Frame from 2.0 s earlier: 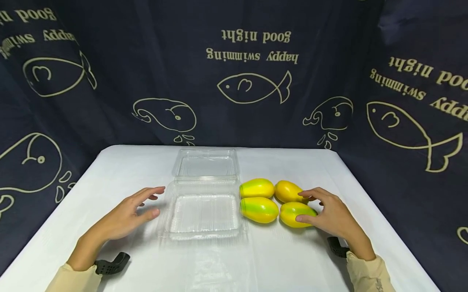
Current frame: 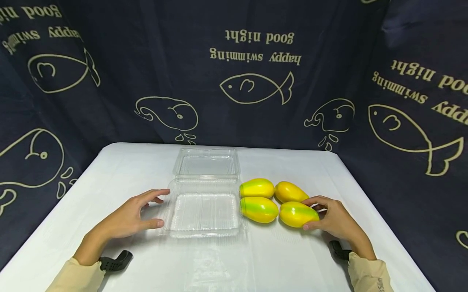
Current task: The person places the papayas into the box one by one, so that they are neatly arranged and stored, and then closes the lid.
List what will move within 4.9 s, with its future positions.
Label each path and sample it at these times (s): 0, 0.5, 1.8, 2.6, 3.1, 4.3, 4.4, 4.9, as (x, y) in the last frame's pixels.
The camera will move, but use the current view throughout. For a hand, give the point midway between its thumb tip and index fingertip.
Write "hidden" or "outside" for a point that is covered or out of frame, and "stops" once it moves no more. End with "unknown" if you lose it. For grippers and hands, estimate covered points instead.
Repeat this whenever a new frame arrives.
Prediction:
yellow-green papaya: (298, 215) (299, 213) (281, 191) (258, 186) (240, 183) (215, 192) (213, 192) (200, 202)
right hand: (304, 217) (305, 214) (287, 192) (262, 187) (245, 184) (218, 194) (216, 194) (204, 204)

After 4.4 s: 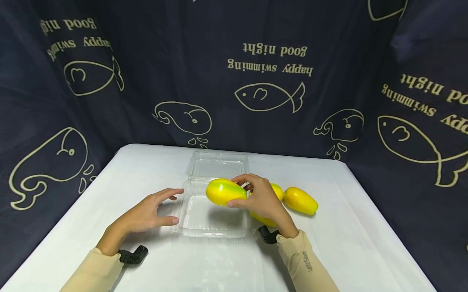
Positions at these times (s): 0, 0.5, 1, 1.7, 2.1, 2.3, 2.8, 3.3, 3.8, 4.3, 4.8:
yellow-green papaya: (226, 192) (214, 201) (208, 210) (202, 214) stops
right hand: (229, 195) (218, 203) (211, 211) (204, 216) (202, 216) (202, 216) (202, 217) (203, 214) (208, 204) (242, 176) (276, 163)

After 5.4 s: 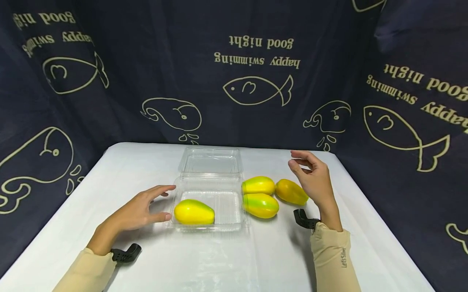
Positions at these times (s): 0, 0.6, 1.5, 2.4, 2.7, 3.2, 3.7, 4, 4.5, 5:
orange-yellow papaya: (292, 192) (292, 192) (292, 192) (290, 190) (290, 191) (290, 190) (294, 179) (291, 174) (274, 168) (248, 169)
right hand: (291, 157) (288, 167) (287, 179) (286, 187) (287, 189) (287, 187) (291, 176) (288, 171) (271, 167) (244, 167)

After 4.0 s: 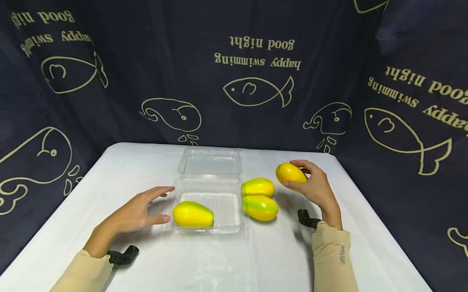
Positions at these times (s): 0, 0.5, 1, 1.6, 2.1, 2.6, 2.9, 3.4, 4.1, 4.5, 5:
orange-yellow papaya: (291, 176) (274, 170) (248, 170) (221, 174) (209, 179) (202, 183) (199, 186) (194, 191) stops
right hand: (288, 173) (271, 168) (244, 168) (216, 174) (204, 178) (196, 182) (193, 185) (189, 190) stops

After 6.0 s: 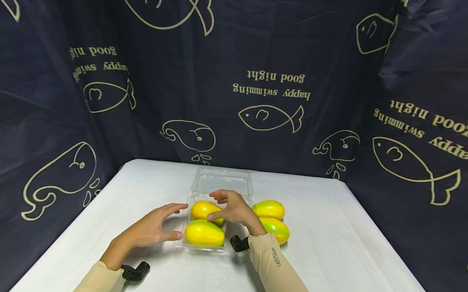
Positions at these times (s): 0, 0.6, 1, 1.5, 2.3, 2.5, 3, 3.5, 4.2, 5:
right hand: (208, 207) (213, 203) (221, 201) (233, 196) (258, 195) (265, 197) (271, 208) (271, 217) (270, 223) (268, 226)

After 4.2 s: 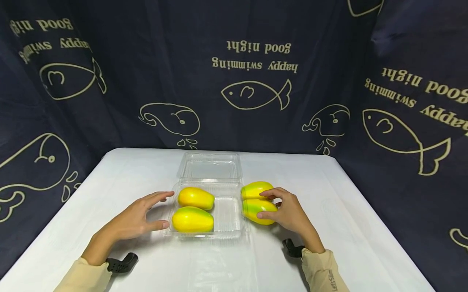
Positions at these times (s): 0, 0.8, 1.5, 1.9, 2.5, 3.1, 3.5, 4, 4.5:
yellow-green papaya: (260, 212) (259, 212) (261, 212) (265, 214) (269, 213) (269, 213) (268, 207) (269, 197) (262, 186)
right hand: (259, 207) (257, 210) (260, 212) (263, 213) (267, 213) (267, 211) (268, 206) (268, 197) (261, 187)

